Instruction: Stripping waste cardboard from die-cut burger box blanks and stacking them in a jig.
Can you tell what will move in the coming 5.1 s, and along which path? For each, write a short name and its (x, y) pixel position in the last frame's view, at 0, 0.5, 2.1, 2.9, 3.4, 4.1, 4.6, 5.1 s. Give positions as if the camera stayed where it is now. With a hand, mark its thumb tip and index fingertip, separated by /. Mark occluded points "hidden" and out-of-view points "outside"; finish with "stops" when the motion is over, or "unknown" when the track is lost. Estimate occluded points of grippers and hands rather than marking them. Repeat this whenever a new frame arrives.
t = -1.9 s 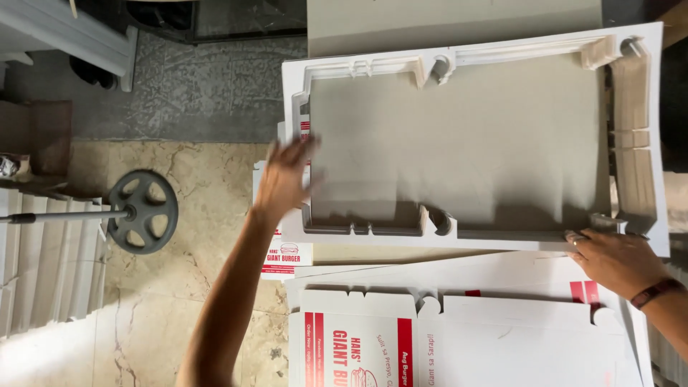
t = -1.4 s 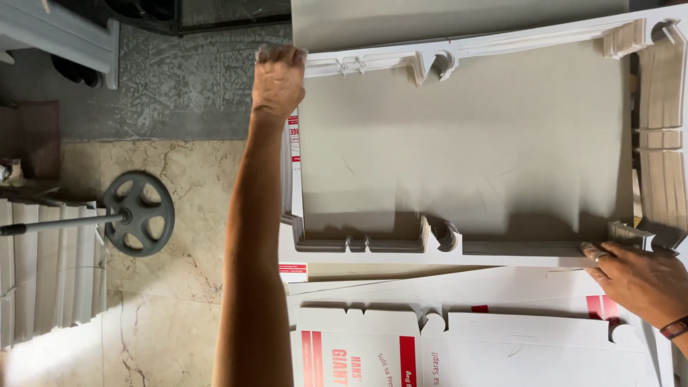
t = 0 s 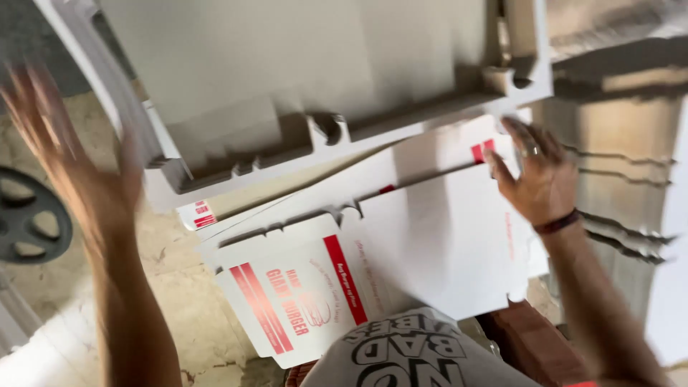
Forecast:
bunch of trimmed burger box blanks: (371, 258) (401, 273) outside outside outside outside stops
bunch of die-cut burger box sheets with borders: (392, 175) (392, 175) (392, 175) (392, 175) (392, 175) (392, 175) (369, 230) (367, 220)
left hand: (124, 110)/(35, 79) (267, 309)/(247, 299) (417, 229)/(387, 190) outside outside (379, 247)/(367, 229) (273, 342)/(250, 308) (264, 319)/(244, 301)
right hand: (488, 150)/(503, 120) (493, 228)/(518, 209) outside/(668, 385) outside outside (633, 243)/(640, 229) (533, 219)/(536, 210) (521, 220)/(523, 203)

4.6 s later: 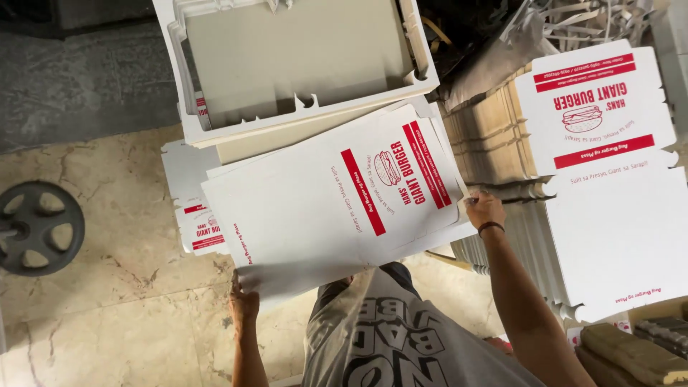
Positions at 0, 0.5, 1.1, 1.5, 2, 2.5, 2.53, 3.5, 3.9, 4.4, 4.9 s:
bunch of die-cut burger box sheets with borders: (339, 202) (342, 201) (364, 201) (362, 207) (339, 213) (341, 216) (339, 215) (334, 207) (334, 199) (330, 204) (325, 210)
left hand: (248, 299)/(233, 270) (244, 279)/(229, 266) (236, 255)/(225, 253) (224, 187)/(205, 167) (206, 179)/(212, 161) (215, 183)/(216, 173) (216, 182)/(216, 171) (244, 296)/(242, 281) (237, 291)/(230, 275) (362, 170)/(366, 147) (383, 144)/(382, 128)
right hand: (466, 202)/(470, 199) (465, 214)/(467, 204) (471, 226)/(466, 216) (475, 229)/(473, 217) (462, 241)/(465, 230) (466, 228)/(467, 227) (466, 231)/(467, 225) (466, 239)/(464, 233) (464, 243)/(466, 232) (452, 239)/(452, 241) (457, 241)/(449, 242)

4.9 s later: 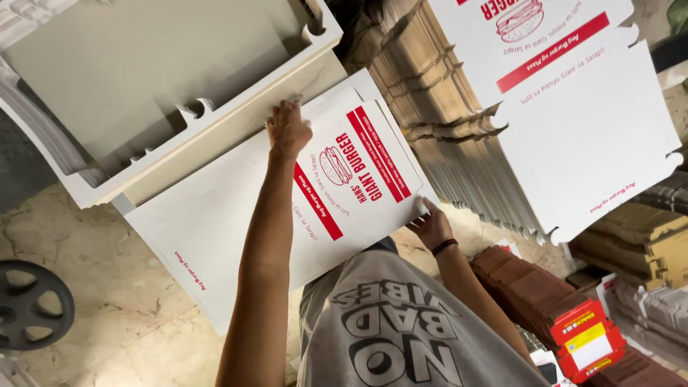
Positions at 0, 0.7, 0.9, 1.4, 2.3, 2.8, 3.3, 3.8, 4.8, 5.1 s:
bunch of die-cut burger box sheets with borders: (285, 202) (278, 201) (277, 198) (285, 214) (283, 217) (281, 213) (284, 215) (287, 209) (297, 196) (297, 191)
left hand: (309, 124)/(301, 104) (404, 192)/(370, 150) (400, 196)/(370, 150) (360, 172)/(354, 126) (356, 165)/(365, 126) (356, 166)/(363, 126) (358, 167)/(366, 128) (359, 163)/(367, 124) (328, 246)/(359, 235) (337, 243)/(358, 233)
right hand: (422, 201)/(415, 201) (418, 211)/(428, 228) (419, 209)/(423, 239) (414, 137)/(412, 147) (363, 108)/(383, 110) (363, 88)/(369, 86) (371, 93)/(374, 93) (341, 109)/(355, 120) (350, 245)/(354, 259) (346, 243)/(348, 256)

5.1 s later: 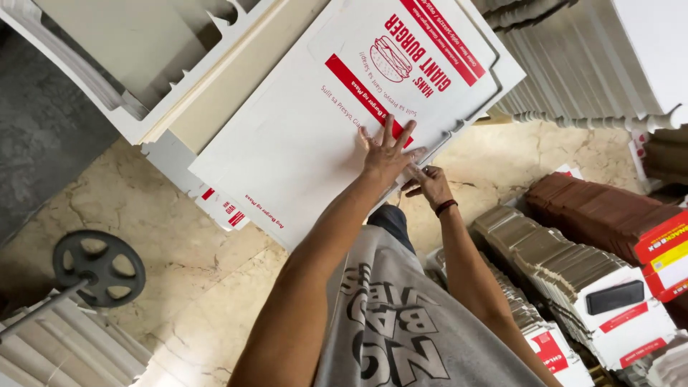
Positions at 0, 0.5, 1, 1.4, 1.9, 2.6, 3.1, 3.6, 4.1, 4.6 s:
bunch of die-cut burger box sheets with borders: (346, 113) (353, 111) (349, 115) (358, 114) (358, 118) (368, 131) (360, 140) (355, 137) (350, 132) (367, 128)
left hand: (396, 165)/(419, 151) (391, 172)/(415, 144) (401, 164)/(413, 127) (382, 174)/(394, 135) (376, 180)/(391, 140) (310, 236)/(334, 208) (305, 234)/(335, 208) (304, 231)/(334, 207) (296, 226)/(327, 202) (322, 218)/(327, 186)
right hand: (406, 165)/(408, 180) (409, 171)/(411, 174) (404, 165)/(406, 193) (402, 167)/(409, 192) (396, 173)/(404, 190) (324, 253)/(328, 260) (320, 258)/(319, 271) (314, 257)/(318, 268) (301, 259)/(300, 273) (305, 267)/(307, 284)

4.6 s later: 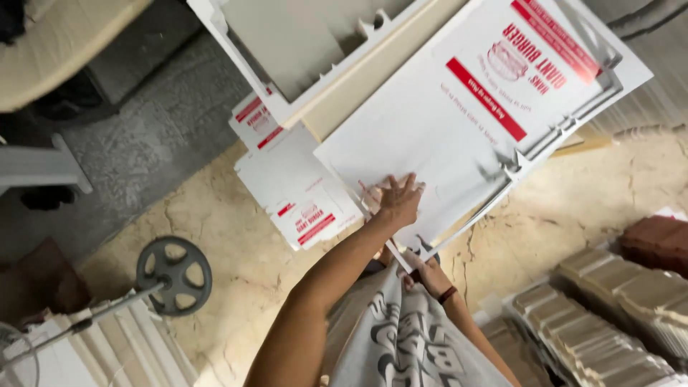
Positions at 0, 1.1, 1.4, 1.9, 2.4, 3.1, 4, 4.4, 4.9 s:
bunch of die-cut burger box sheets with borders: (473, 118) (477, 201) (503, 207) (449, 167) (428, 153) (433, 134) (447, 119) (441, 123) (447, 113)
left hand: (415, 211)/(422, 181) (437, 272)/(389, 245) (471, 261)/(472, 253) (501, 223)/(504, 220) (528, 209)/(559, 200) (576, 109)/(557, 64) (578, 105)/(565, 63) (560, 109)/(564, 62) (562, 105)/(565, 63)
right hand: (402, 252)/(401, 272) (613, 273)/(603, 268) (655, 216)/(663, 216) (566, 52)/(573, 35) (611, 97)/(616, 105) (591, 87)/(606, 85) (602, 93)/(600, 107) (593, 97)/(590, 115) (616, 84)/(606, 97)

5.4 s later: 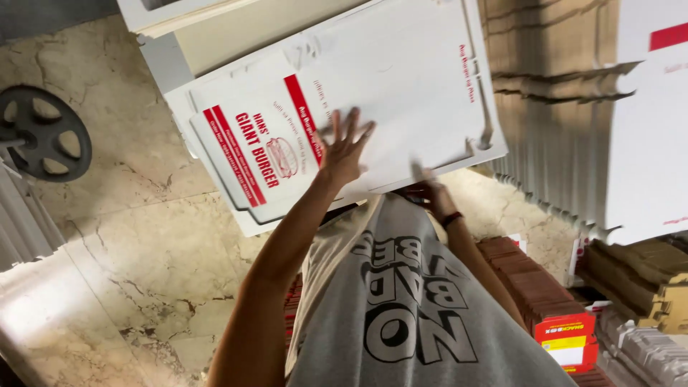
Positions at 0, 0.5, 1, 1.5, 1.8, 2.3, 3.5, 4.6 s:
bunch of die-cut burger box sheets with borders: (339, 113) (346, 115) (348, 113) (364, 106) (343, 124) (337, 118) (344, 119) (351, 113)
left hand: (368, 164)/(377, 125) (344, 179)/(362, 134) (351, 176)/(362, 135) (211, 114)/(179, 78) (195, 105)/(201, 83) (200, 92)/(194, 79) (198, 91)/(193, 79) (239, 59)/(249, 32)
right hand: (420, 177)/(411, 180) (369, 193)/(372, 197) (371, 185)/(363, 199) (483, 170)/(483, 187) (500, 134)/(507, 125) (497, 131)/(504, 119) (501, 136)/(506, 120) (503, 137)/(513, 123)

